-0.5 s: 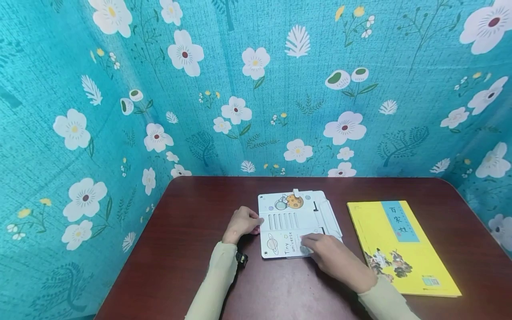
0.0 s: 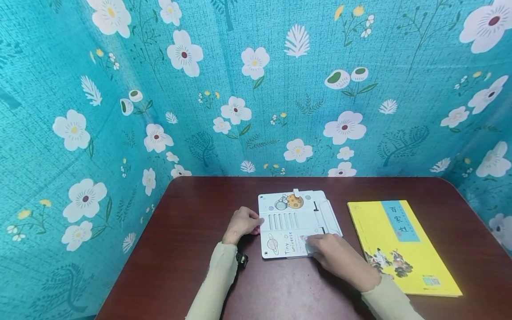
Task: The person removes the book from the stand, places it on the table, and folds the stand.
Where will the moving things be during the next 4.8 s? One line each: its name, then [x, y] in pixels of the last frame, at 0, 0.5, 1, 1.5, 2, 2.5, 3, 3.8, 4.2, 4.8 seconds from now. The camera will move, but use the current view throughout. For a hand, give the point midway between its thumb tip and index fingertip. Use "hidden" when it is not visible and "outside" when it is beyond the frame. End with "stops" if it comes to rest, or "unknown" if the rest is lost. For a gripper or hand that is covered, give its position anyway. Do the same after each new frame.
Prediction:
right hand: [314, 251] [311, 245] [306, 206] [304, 188] [301, 190] [302, 190] [302, 191] [312, 198] [319, 200] [326, 206]

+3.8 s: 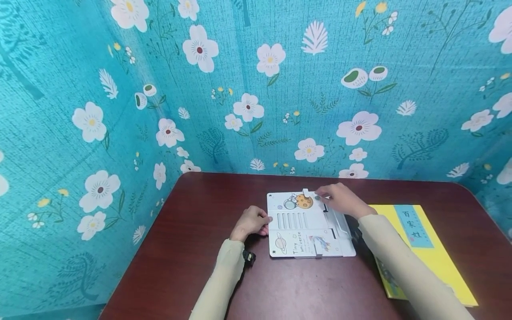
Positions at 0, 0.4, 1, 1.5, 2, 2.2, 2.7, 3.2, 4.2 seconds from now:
right hand: [322, 198] [330, 201] [337, 208] [339, 216] [339, 219] [339, 221] [337, 224] [336, 226] unknown

